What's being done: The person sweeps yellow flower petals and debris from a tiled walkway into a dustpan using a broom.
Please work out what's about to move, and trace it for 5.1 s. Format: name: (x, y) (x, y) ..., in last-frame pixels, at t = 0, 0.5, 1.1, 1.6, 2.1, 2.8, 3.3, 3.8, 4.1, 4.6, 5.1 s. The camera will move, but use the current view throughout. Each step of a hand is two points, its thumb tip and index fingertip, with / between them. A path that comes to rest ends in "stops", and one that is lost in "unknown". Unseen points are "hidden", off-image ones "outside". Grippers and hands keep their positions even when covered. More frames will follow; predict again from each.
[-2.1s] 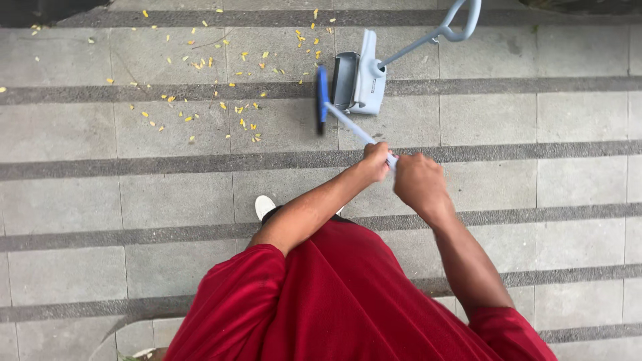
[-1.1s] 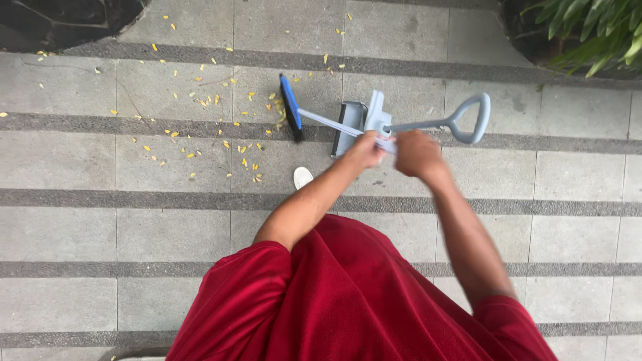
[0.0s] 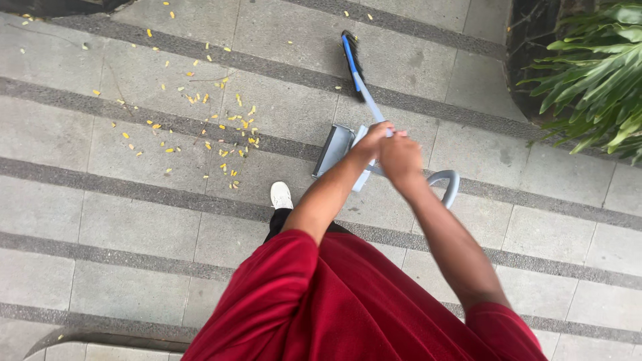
blue broom with black bristles: (366, 95) (362, 90) (333, 33) outside outside outside outside outside outside outside outside
left hand: (394, 119)/(396, 125) (419, 116)/(421, 121) (393, 73)/(397, 82) outside outside outside outside outside outside outside outside
right hand: (393, 146)/(394, 147) (447, 148)/(447, 139) (426, 74)/(428, 65) outside outside outside outside outside outside outside outside

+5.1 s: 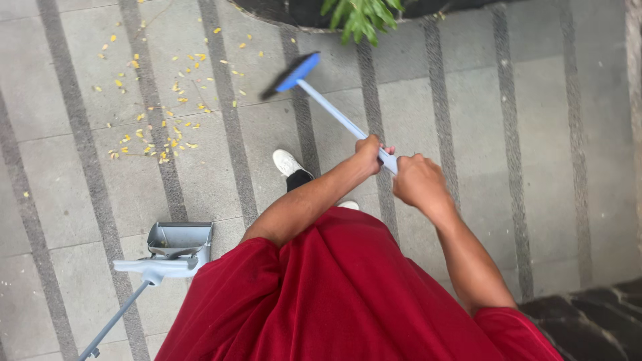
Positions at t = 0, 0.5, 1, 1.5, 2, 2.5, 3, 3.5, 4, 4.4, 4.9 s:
blue broom with black bristles: (331, 109) (262, 49) (255, 14) outside outside outside outside outside outside outside outside
left hand: (375, 139)/(375, 143) (330, 74)/(331, 78) (311, 23)/(314, 22) outside outside outside outside outside outside outside outside
right hand: (399, 180)/(401, 175) (335, 97)/(344, 87) (305, 14)/(308, 14) outside outside outside outside outside outside outside outside

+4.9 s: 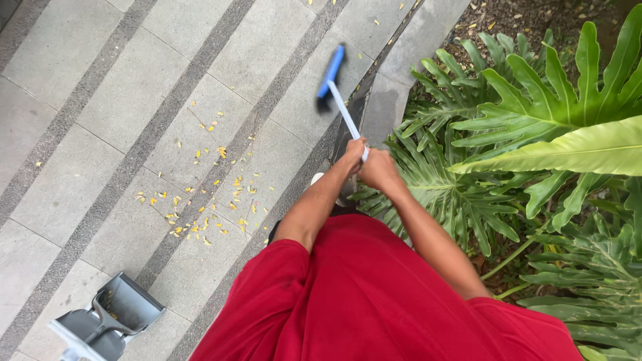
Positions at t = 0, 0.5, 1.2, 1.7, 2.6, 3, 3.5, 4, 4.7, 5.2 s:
blue broom with black bristles: (341, 105) (312, 138) (275, 176) (254, 141) (167, 170) (13, 226) outside (76, 272) (116, 253) (120, 279)
gray long-handled dustpan: (102, 327) (102, 327) (102, 327) (102, 327) (102, 327) outside outside outside (15, 357) (54, 343)
left hand: (372, 135)/(377, 144) (352, 151)/(360, 157) (311, 163)/(325, 156) (304, 209)/(294, 198) (167, 301)/(161, 298) outside outside outside outside (3, 331)/(5, 338)
right hand: (365, 163)/(370, 161) (370, 183)/(366, 178) (331, 199)/(329, 195) (300, 154)/(300, 142) (214, 166)/(210, 159) (79, 219)/(81, 216) outside (104, 280)/(107, 283) (149, 264)/(153, 272) (171, 293)/(177, 294)

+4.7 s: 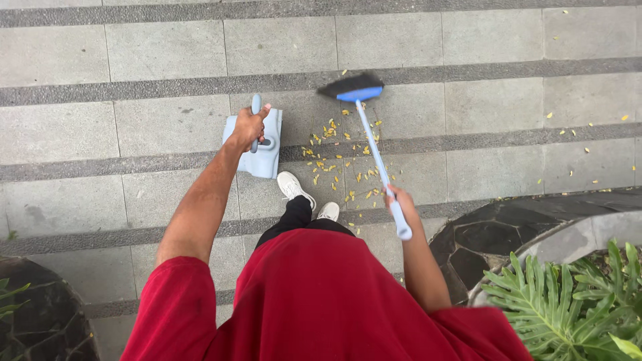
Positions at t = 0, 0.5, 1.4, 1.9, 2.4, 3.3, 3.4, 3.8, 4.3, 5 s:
blue broom with black bristles: (374, 150) (361, 170) (308, 313) (291, 294) (327, 312) (375, 252) (377, 257) (423, 197) (360, 218) (345, 123)
gray long-handled dustpan: (257, 143) (266, 150) (256, 145) (256, 146) (265, 151) (271, 148) stops
yellow petals and debris: (343, 155) (343, 155) (343, 155) (343, 155) (343, 155) (343, 155) (343, 155) (343, 155) (332, 172) (331, 171)
left hand: (269, 105)/(264, 117) (267, 118)/(252, 121) (209, 103)/(199, 95) (209, 121)/(207, 101) (231, 135)/(234, 113) (228, 117)/(223, 110) (232, 118)/(227, 111) (239, 119)/(232, 111) (237, 119)/(232, 114) (231, 131)/(226, 128)
right hand: (386, 181)/(382, 189) (384, 217)/(383, 221) outside (264, 342)/(267, 337) (296, 353)/(300, 351) (364, 299)/(372, 294) (375, 307)/(382, 299) (411, 237)/(413, 233) (375, 269)/(376, 270) (352, 167)/(353, 169)

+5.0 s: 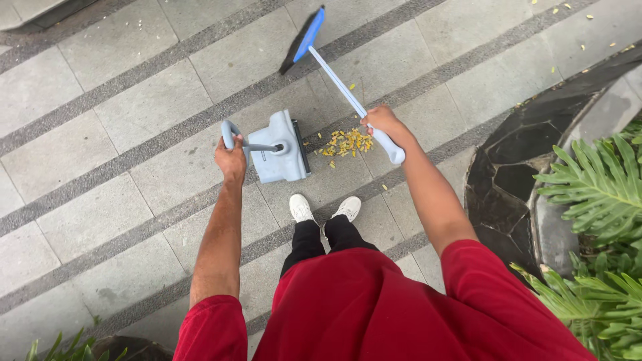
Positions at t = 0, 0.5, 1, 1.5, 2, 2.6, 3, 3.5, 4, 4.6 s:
blue broom with black bristles: (339, 84) (381, 162) (336, 102) (404, 146) (391, 165) (393, 242) (331, 220) (372, 183) (313, 211) (327, 193)
gray long-handled dustpan: (278, 148) (273, 148) (273, 150) (272, 154) (274, 154) (257, 160) stops
yellow petals and debris: (346, 143) (346, 143) (346, 143) (346, 143) (346, 143) (346, 143) (321, 152) (263, 158) stops
left hand: (240, 137)/(235, 137) (231, 135)/(227, 134) (238, 136)/(234, 137) (240, 136)/(234, 135) (237, 139)/(231, 134) (232, 157)/(225, 137) (231, 160)/(220, 137) (232, 147)/(222, 127) (202, 143)/(197, 133) (202, 152)/(198, 145)
right hand: (363, 122)/(365, 125) (411, 205)/(408, 201) (358, 139)/(362, 140) (425, 179)/(424, 183) (405, 192)/(403, 198) (379, 287)/(386, 288) (331, 270)/(333, 270) (370, 235)/(375, 229) (345, 262)/(343, 253) (345, 239)/(348, 232)

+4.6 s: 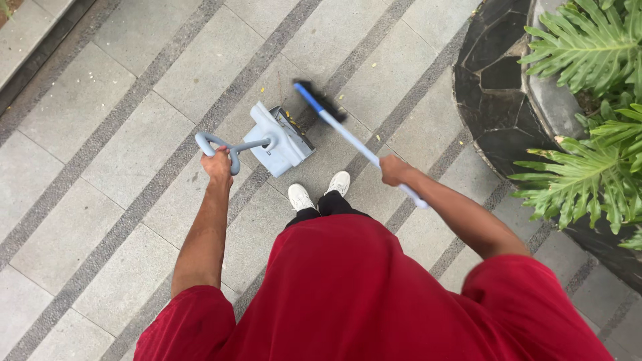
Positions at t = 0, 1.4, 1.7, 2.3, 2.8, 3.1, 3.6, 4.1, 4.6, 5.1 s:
blue broom with black bristles: (353, 140) (422, 90) (395, 158) (351, 154) (427, 187) (398, 214) (396, 185) (356, 151) (376, 15) (373, 75)
gray long-handled dustpan: (274, 141) (283, 133) (281, 133) (277, 140) (273, 151) (272, 154) (266, 157) (260, 149) (262, 126) (262, 122)
left hand: (224, 149)/(217, 144) (220, 155)/(206, 145) (217, 152)/(205, 142) (219, 154)/(206, 145) (224, 152)/(217, 142) (227, 148)/(222, 141) (217, 153)/(215, 146) (213, 153)/(208, 146) (214, 144)/(202, 140) (212, 147)/(198, 143)
right hand: (387, 174)/(386, 168) (431, 120)/(432, 126) (443, 190)/(439, 194) (384, 191)/(383, 192) (437, 237)/(438, 236) (400, 254)/(399, 259) (412, 236)/(408, 234) (396, 192)/(394, 194) (388, 46)/(387, 54) (428, 102)/(424, 102)

